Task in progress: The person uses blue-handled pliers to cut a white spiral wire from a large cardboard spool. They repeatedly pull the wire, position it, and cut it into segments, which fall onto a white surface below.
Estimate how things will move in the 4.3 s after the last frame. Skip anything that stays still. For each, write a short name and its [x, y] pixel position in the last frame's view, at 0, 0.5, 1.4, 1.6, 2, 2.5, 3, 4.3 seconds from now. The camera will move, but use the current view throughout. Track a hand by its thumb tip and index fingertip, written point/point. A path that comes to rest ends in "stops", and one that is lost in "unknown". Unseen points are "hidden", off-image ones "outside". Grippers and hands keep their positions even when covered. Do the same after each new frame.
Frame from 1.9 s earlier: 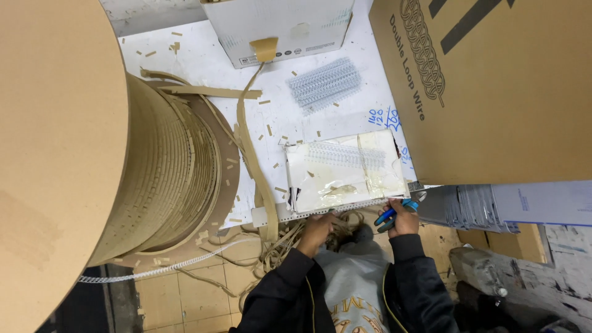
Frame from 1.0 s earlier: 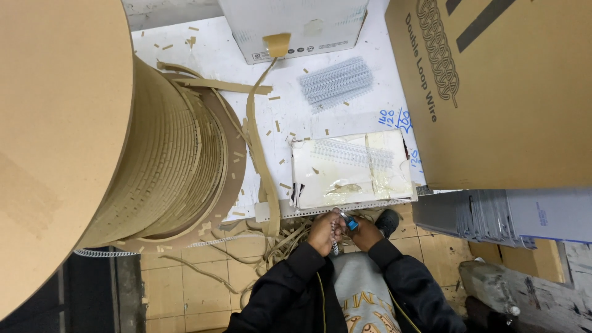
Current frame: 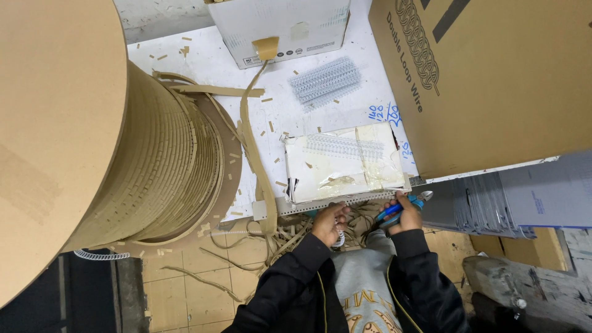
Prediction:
blue-handled pliers: [405, 206] [403, 187] [372, 230] [394, 216] [410, 206] [409, 205] [412, 205] [360, 216]
long white spiral wire: [339, 240] [263, 240] [316, 244] [345, 232] [330, 222] [324, 210] [327, 206] [338, 238]
short white spiral wire segment: [372, 200] [351, 183] [344, 149] stops
left hand: [343, 204]/[343, 207] [314, 174]/[319, 168] [372, 202]/[363, 211] [369, 214]/[368, 217] [333, 229]/[327, 229] [326, 209]/[323, 224] [326, 207]/[328, 220] [344, 201]/[339, 213]
right hand: [397, 190]/[395, 198] [386, 180]/[385, 176] [350, 233]/[352, 232] [381, 202]/[382, 207] [397, 192]/[399, 196] [398, 190]/[400, 194] [398, 192]/[399, 197] [349, 219]/[356, 227]

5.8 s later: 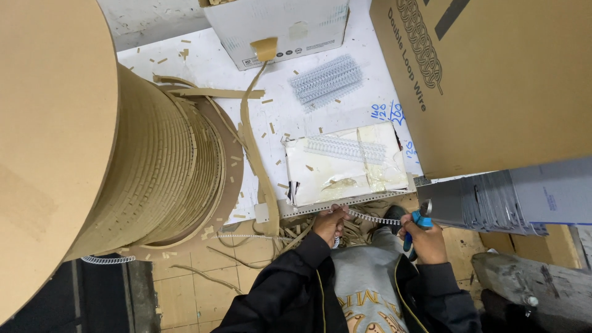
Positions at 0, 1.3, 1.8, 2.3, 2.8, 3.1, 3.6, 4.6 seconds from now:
blue-handled pliers: [419, 221] [400, 183] [390, 233] [394, 236] [404, 220] [408, 206] [405, 206] [352, 219]
long white spiral wire: [336, 240] [297, 219] [322, 245] [331, 238] [367, 226] [349, 220] [336, 208] [338, 233]
short white spiral wire segment: [374, 218] [348, 159] [343, 155] stops
left hand: [346, 209]/[348, 215] [307, 158]/[308, 145] [385, 208]/[369, 227] [369, 203]/[374, 217] [381, 230]/[378, 218] [345, 230]/[339, 237] [336, 212]/[337, 224] [339, 207]/[345, 214]
right hand: [404, 223]/[403, 220] [381, 178]/[381, 166] [365, 236]/[367, 233] [372, 235]/[375, 232] [387, 212]/[389, 213] [394, 193]/[398, 199] [393, 191]/[392, 197] [348, 221]/[352, 222]

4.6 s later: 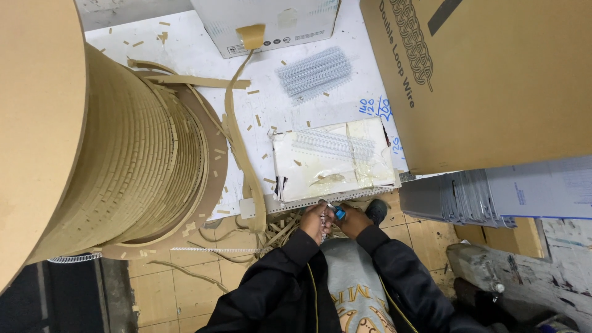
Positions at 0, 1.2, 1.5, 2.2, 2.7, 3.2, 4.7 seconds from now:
blue-handled pliers: [338, 213] [397, 198] [401, 202] [386, 183] [373, 197] [386, 217] [420, 232]
long white spiral wire: [324, 227] [326, 227] [274, 247] [281, 160] [310, 199] [357, 220] [306, 255]
short white spiral wire segment: hidden [361, 193] [359, 202] [338, 145] stops
left hand: [326, 201]/[332, 208] [330, 198]/[332, 200] [334, 214]/[335, 208] [295, 157]/[299, 150] [317, 175]/[331, 180] [371, 224]/[365, 224] [239, 259]/[242, 253]
right hand: [334, 215]/[337, 216] [388, 184]/[388, 190] [386, 195]/[388, 195] [371, 179]/[368, 171] [351, 198]/[351, 190] [372, 208]/[372, 212] [406, 242]/[395, 234]

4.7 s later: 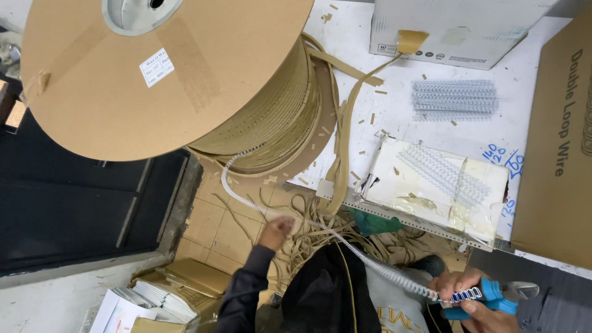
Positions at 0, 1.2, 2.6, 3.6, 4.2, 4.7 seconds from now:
blue-handled pliers: [490, 296] [463, 271] [461, 266] [454, 262] stops
long white spiral wire: [356, 252] [344, 240] [363, 222] [353, 226] [344, 237] [353, 228]
bunch of brown paper strips: [236, 166] [227, 158] [268, 163] [243, 160] [237, 164] [192, 173]
left hand: [291, 225]/[295, 221] [236, 159]/[237, 159] [263, 165]/[270, 169] [243, 161]/[252, 164] [243, 167]/[238, 177] [188, 178]/[205, 181]
right hand: [467, 297]/[458, 283] [444, 268]/[438, 259] [445, 262]/[440, 253] [438, 258]/[432, 252] stops

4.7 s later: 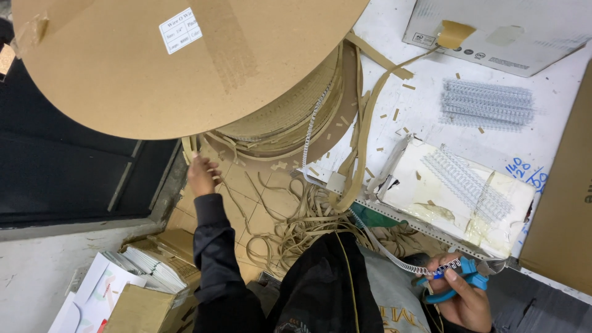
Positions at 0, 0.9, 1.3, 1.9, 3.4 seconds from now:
bunch of brown paper strips: [196, 148] [247, 144] [143, 154] [264, 144] [272, 145]
left hand: [193, 155]/[210, 159] [250, 147]/[257, 145] [141, 189]/[140, 186] [270, 146]/[269, 147] [281, 151]/[272, 148]

